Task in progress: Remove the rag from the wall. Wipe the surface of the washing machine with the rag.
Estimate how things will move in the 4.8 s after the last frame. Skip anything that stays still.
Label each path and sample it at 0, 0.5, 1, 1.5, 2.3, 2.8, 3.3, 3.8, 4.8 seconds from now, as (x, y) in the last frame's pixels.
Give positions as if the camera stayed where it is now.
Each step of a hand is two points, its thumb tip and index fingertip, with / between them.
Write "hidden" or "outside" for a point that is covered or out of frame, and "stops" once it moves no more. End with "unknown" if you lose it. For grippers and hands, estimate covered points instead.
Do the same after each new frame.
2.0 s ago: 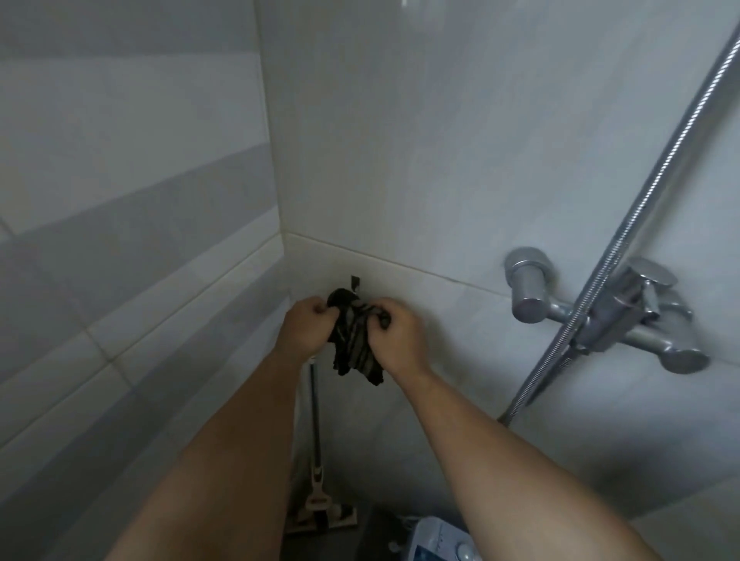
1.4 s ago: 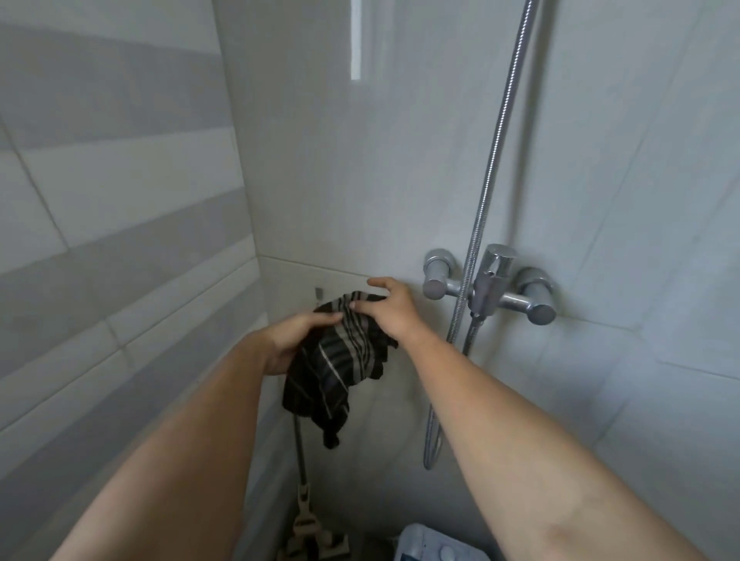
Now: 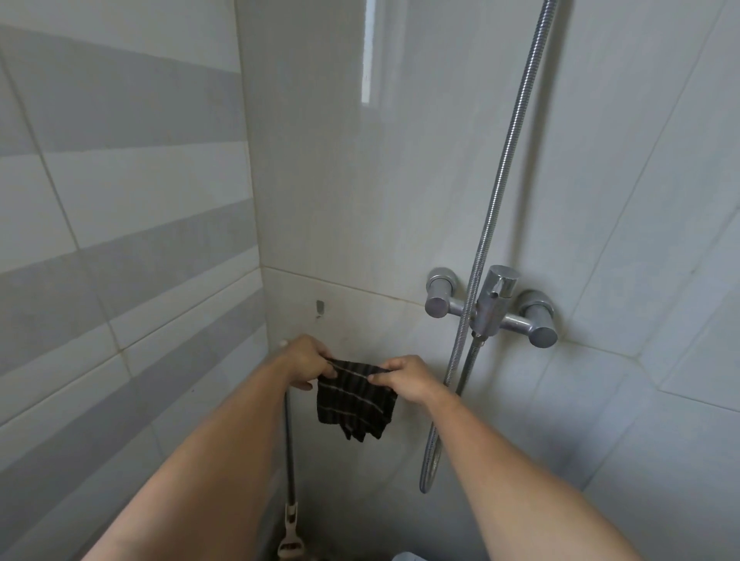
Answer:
dark plaid rag: (355, 398) (359, 378) (354, 367) (341, 377) (385, 485) outside outside outside outside
left hand: (335, 375)/(338, 370) (345, 367)/(342, 342) (337, 361)/(342, 352) (330, 356)/(335, 348) (379, 449)/(359, 444) outside outside outside outside
right hand: (372, 378)/(372, 378) (370, 362)/(368, 357) (373, 364)/(366, 343) (357, 364)/(354, 360) (394, 458)/(371, 469) outside outside outside outside/(402, 558)

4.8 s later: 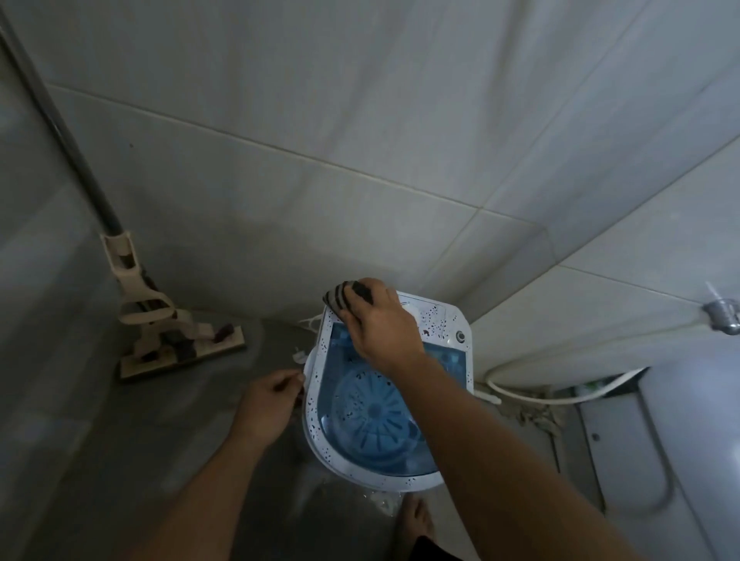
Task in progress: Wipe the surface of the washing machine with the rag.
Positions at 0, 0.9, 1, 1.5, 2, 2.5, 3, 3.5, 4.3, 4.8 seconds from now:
dark plaid rag: (347, 296) (356, 271) (351, 280) (388, 264) (367, 340) (378, 291) (374, 278) (372, 281) (437, 296) (433, 349)
left hand: (299, 381)/(309, 379) (303, 379)/(313, 350) (304, 379)/(315, 352) (302, 379)/(311, 353) (302, 379)/(312, 353) (303, 378)/(312, 351) (303, 380)/(317, 352) (303, 378)/(318, 348) (303, 378)/(310, 354) (303, 378)/(310, 355)
right hand: (346, 310)/(350, 289) (353, 280)/(359, 268) (349, 295)/(354, 279) (391, 275)/(390, 259) (367, 359)/(368, 337) (377, 309)/(380, 290) (369, 293)/(374, 276) (370, 297)/(375, 277) (432, 311)/(434, 297) (436, 369)/(427, 348)

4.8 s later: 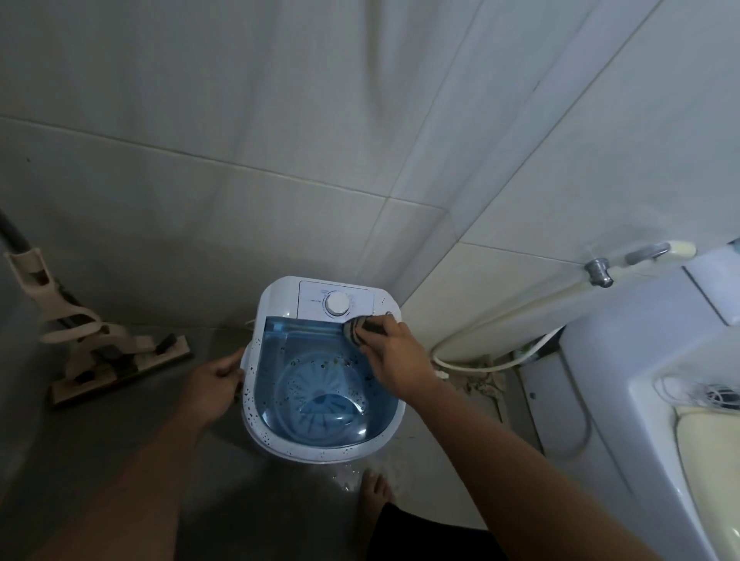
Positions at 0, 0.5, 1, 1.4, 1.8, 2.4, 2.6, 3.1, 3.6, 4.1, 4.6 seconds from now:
dark plaid rag: (362, 330) (377, 293) (387, 284) (380, 305) (376, 292) (361, 293) (363, 312) (385, 290) (346, 330) (394, 298) (404, 352)
right hand: (366, 347)/(357, 330) (378, 314)/(376, 294) (392, 292)/(389, 278) (386, 331)/(382, 306) (378, 313)/(377, 290) (365, 318)/(361, 290) (369, 344)/(360, 311) (387, 308)/(381, 290) (354, 345)/(338, 327) (394, 312)/(396, 296) (404, 366)/(407, 348)

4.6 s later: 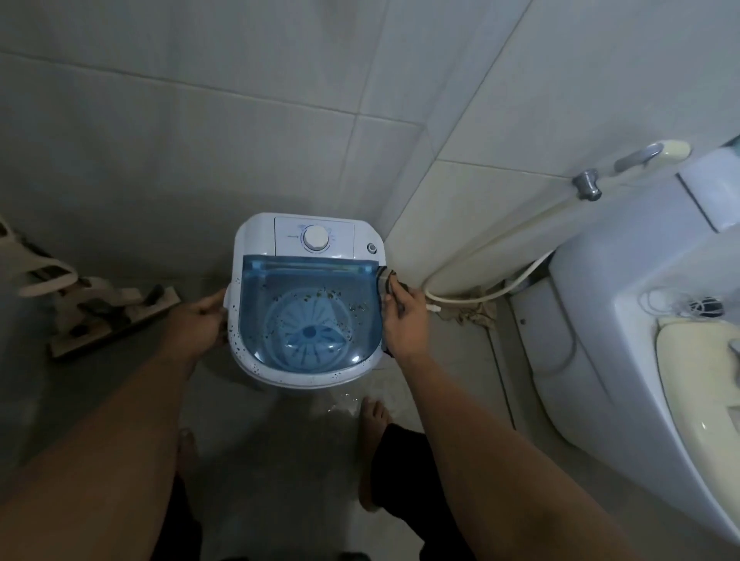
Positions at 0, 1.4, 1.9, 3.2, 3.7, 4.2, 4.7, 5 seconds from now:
dark plaid rag: (387, 283) (365, 375) (253, 373) (231, 225) (226, 273) (230, 307) (239, 329) (237, 288)
right hand: (387, 297)/(390, 279) (351, 391)/(358, 361) (265, 415)/(243, 373) (242, 232)/(231, 217) (244, 287)/(231, 276) (246, 325)/(228, 312) (256, 340)/(233, 325) (248, 310)/(229, 297)

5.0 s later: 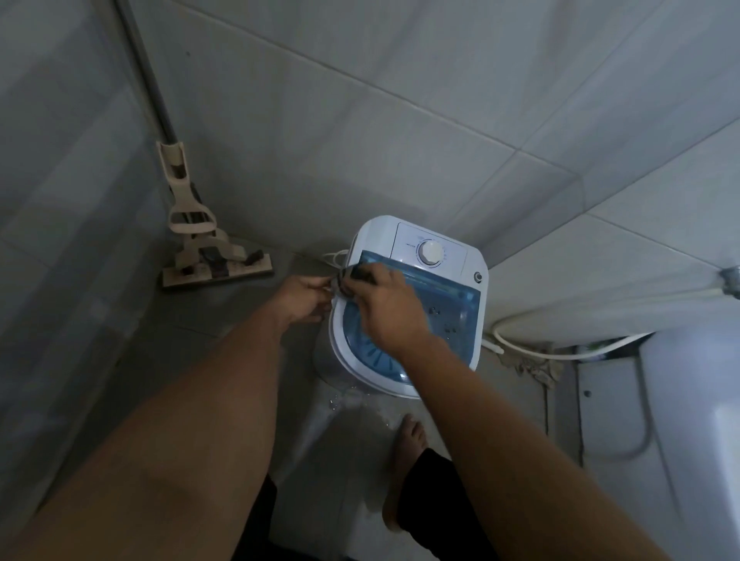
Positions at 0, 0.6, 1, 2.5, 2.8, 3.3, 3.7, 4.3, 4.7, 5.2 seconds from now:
dark plaid rag: (355, 278) (409, 271) (370, 295) (370, 321) (456, 296) (373, 310) (483, 324) (479, 355) (365, 348) (398, 369)
right hand: (359, 301)/(344, 284) (408, 288)/(409, 262) (381, 310)/(367, 289) (378, 357)/(360, 323) (457, 315)/(455, 291) (371, 344)/(364, 309) (478, 338)/(478, 319) (467, 365)/(478, 345) (359, 378)/(357, 340) (394, 396)/(389, 363)

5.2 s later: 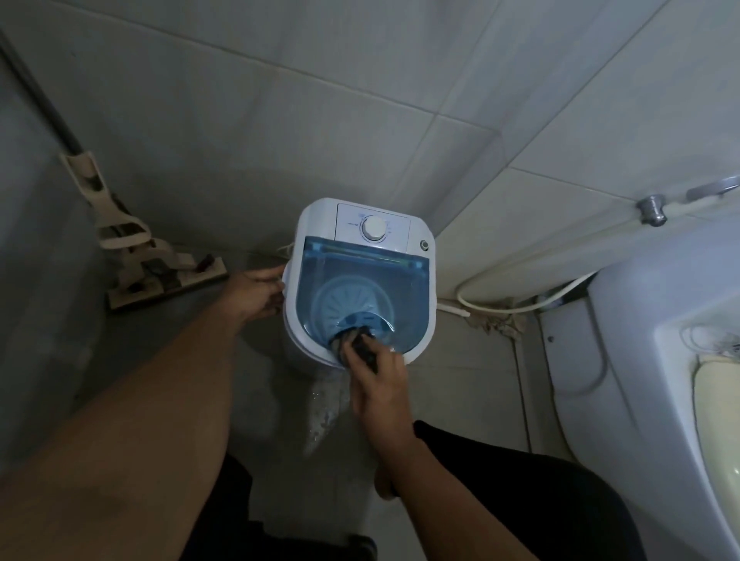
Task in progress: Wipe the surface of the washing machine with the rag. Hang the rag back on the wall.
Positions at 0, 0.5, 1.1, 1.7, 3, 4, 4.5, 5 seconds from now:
dark plaid rag: (356, 346) (382, 312) (315, 339) (294, 280) (308, 281) (316, 256) (319, 316) (336, 244)
left hand: (286, 286)/(292, 270) (286, 286)/(289, 270) (288, 286)/(293, 269) (283, 290)/(289, 276) (283, 287)/(290, 270) (280, 288)/(290, 273) (279, 238)/(298, 255) (309, 145)/(299, 91)
right hand: (356, 371)/(346, 341) (378, 332)/(385, 303) (320, 373)/(308, 337) (284, 313)/(288, 276) (322, 303)/(305, 279) (313, 288)/(310, 251) (319, 283)/(313, 259) (355, 174)/(394, 36)

